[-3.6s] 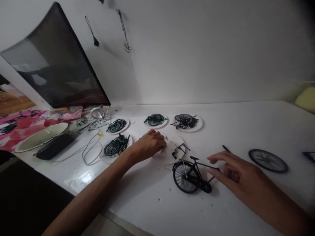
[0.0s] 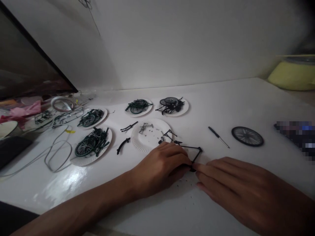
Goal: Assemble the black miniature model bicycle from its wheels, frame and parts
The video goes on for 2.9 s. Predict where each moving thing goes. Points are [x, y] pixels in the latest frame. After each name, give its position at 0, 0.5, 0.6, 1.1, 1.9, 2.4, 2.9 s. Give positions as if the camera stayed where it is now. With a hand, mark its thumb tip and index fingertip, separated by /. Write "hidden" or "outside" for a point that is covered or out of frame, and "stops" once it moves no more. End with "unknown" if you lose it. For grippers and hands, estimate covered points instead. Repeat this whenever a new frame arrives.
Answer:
black miniature bicycle frame with rear wheel: [186, 159] [182, 161] [180, 159] [183, 162] [183, 162] [183, 162] [178, 162]
left hand: [190, 170]/[194, 167] [192, 170]/[196, 161] [181, 153]/[184, 144] [162, 141]/[160, 142] [198, 168]/[204, 173] [199, 171]/[198, 176] [191, 172]/[194, 160]

